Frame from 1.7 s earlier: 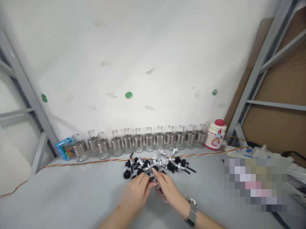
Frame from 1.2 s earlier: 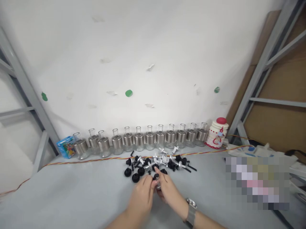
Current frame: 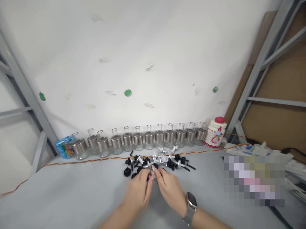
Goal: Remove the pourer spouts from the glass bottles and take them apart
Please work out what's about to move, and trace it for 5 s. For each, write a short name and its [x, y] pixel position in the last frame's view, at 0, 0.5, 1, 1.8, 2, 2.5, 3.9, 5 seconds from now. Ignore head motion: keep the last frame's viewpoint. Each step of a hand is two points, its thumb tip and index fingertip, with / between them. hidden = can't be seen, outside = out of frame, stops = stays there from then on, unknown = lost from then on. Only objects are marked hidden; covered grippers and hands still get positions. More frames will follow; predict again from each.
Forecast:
silver and black pourer spout: [152, 176] [153, 179] [138, 162] hidden hidden hidden hidden hidden
silver pourer spout: hidden hidden [153, 188] [160, 185] [161, 185] [148, 172] [155, 185] [150, 179]
black pourer stopper: hidden hidden hidden [162, 191] [163, 193] hidden [157, 188] [154, 181]
left hand: [152, 179]/[154, 181] [148, 180]/[150, 186] [138, 163]/[140, 168] [157, 179]/[156, 165] [163, 189]/[160, 170] [152, 173]/[146, 165] [147, 169]/[147, 174] [148, 171]/[147, 178]
right hand: [156, 169]/[155, 178] [158, 171]/[157, 178] [160, 174]/[159, 183] [156, 172]/[158, 192] [153, 177]/[157, 196] [154, 190]/[148, 169] [152, 189]/[156, 188] [151, 192]/[150, 187]

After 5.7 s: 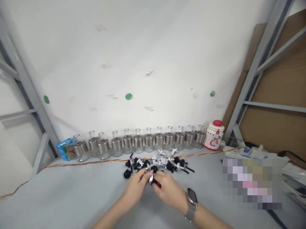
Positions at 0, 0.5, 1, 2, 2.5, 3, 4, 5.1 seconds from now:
silver pourer spout: [151, 179] [148, 172] [118, 162] hidden hidden [116, 160] stops
black pourer stopper: [155, 182] [155, 183] [175, 165] hidden hidden hidden hidden hidden
silver and black pourer spout: hidden hidden hidden [129, 162] [127, 156] [144, 171] [143, 173] [151, 174]
left hand: [151, 171]/[148, 181] [142, 164]/[140, 173] [124, 160]/[121, 162] [131, 162]/[132, 158] [128, 156]/[128, 153] [142, 162]/[148, 169] [141, 162]/[142, 176] [151, 175]/[151, 166]
right hand: [155, 182]/[152, 184] [158, 188]/[157, 197] [176, 169]/[174, 164] [170, 171]/[166, 168] [163, 171]/[159, 169] [156, 182]/[151, 160] [155, 175]/[157, 183] [154, 180]/[149, 171]

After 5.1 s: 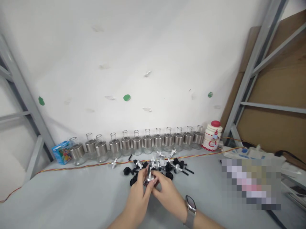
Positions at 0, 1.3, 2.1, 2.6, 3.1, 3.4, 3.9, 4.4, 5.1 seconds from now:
silver and black pourer spout: [150, 177] [124, 164] hidden hidden hidden hidden hidden hidden hidden
silver pourer spout: hidden [155, 184] [150, 186] [148, 191] [148, 189] [145, 185] [119, 165] hidden hidden
black pourer stopper: hidden [159, 188] [154, 188] [153, 193] [151, 191] [148, 187] [156, 178] hidden hidden
silver and black pourer spout: hidden hidden hidden hidden hidden hidden hidden [139, 164] [147, 166]
left hand: [151, 178]/[150, 169] [128, 162]/[129, 161] [146, 177]/[148, 182] [149, 175]/[143, 189] [150, 172]/[142, 186] [143, 166]/[139, 182] [123, 164]/[119, 167] [117, 160]/[119, 159] [139, 172]/[137, 158]
right hand: [153, 184]/[148, 174] [152, 189]/[154, 182] [151, 197]/[153, 198] [149, 197]/[154, 208] [150, 198]/[156, 208] [149, 195]/[151, 206] [163, 179]/[153, 172] [140, 165]/[139, 161] [147, 171]/[147, 162]

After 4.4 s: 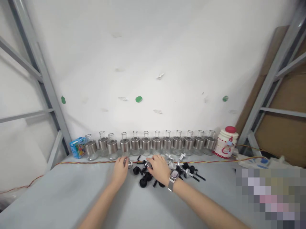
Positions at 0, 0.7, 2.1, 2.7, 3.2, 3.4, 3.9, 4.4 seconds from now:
silver and black pourer spout: [148, 165] [157, 168] [154, 187] [145, 176] [145, 173] hidden hidden hidden
silver and black pourer spout: hidden hidden hidden hidden hidden [154, 174] [155, 178] [158, 191]
left hand: [127, 159]/[128, 158] [150, 173]/[147, 159] [155, 174]/[157, 185] [143, 165]/[145, 177] [152, 169]/[151, 171] [153, 171]/[153, 172] [154, 179]/[151, 165] [157, 187]/[155, 190]
right hand: [149, 166]/[148, 162] [158, 172]/[157, 163] [158, 186]/[162, 194] [158, 188]/[162, 205] [168, 176]/[163, 161] [162, 187]/[156, 169] [163, 190]/[160, 169] [157, 195]/[157, 201]

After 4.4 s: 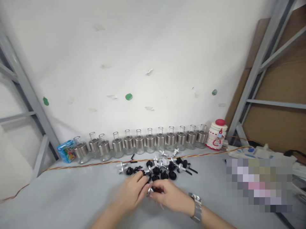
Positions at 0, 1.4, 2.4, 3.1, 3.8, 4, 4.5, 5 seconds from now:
silver and black pourer spout: [150, 189] [125, 165] hidden hidden hidden hidden hidden hidden
silver and black pourer spout: hidden [152, 179] [147, 171] [151, 186] [156, 189] [155, 187] [154, 187] [155, 184]
left hand: [149, 184]/[148, 188] [130, 166]/[126, 176] [147, 175]/[146, 169] [152, 183]/[151, 167] [149, 183]/[152, 186] [150, 181]/[153, 181] [150, 179]/[156, 178] [146, 172]/[151, 176]
right hand: [149, 193]/[150, 198] [158, 184]/[156, 188] [155, 184]/[151, 166] [151, 194]/[153, 191] [153, 192]/[151, 194] [152, 189]/[152, 191] [152, 188]/[151, 186] [151, 189]/[153, 193]

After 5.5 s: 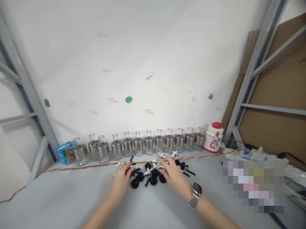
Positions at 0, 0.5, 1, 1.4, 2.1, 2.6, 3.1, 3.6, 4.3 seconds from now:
silver and black pourer spout: [129, 168] [123, 167] hidden hidden hidden hidden hidden hidden hidden
silver pourer spout: hidden hidden hidden hidden hidden [158, 169] [158, 167] [157, 166] [155, 163]
left hand: [133, 167]/[133, 166] [127, 164]/[127, 158] [128, 166]/[130, 161] [127, 167]/[128, 163] [129, 166]/[128, 160] [141, 178]/[142, 163] [139, 175]/[142, 165] [138, 174]/[141, 165] [145, 175]/[143, 162]
right hand: [162, 169]/[157, 159] [158, 166]/[154, 161] [143, 164]/[142, 164] [174, 159]/[170, 157] [179, 160]/[178, 159] [160, 177]/[156, 168] [161, 173]/[159, 167] [159, 173]/[162, 171] [158, 168]/[158, 169]

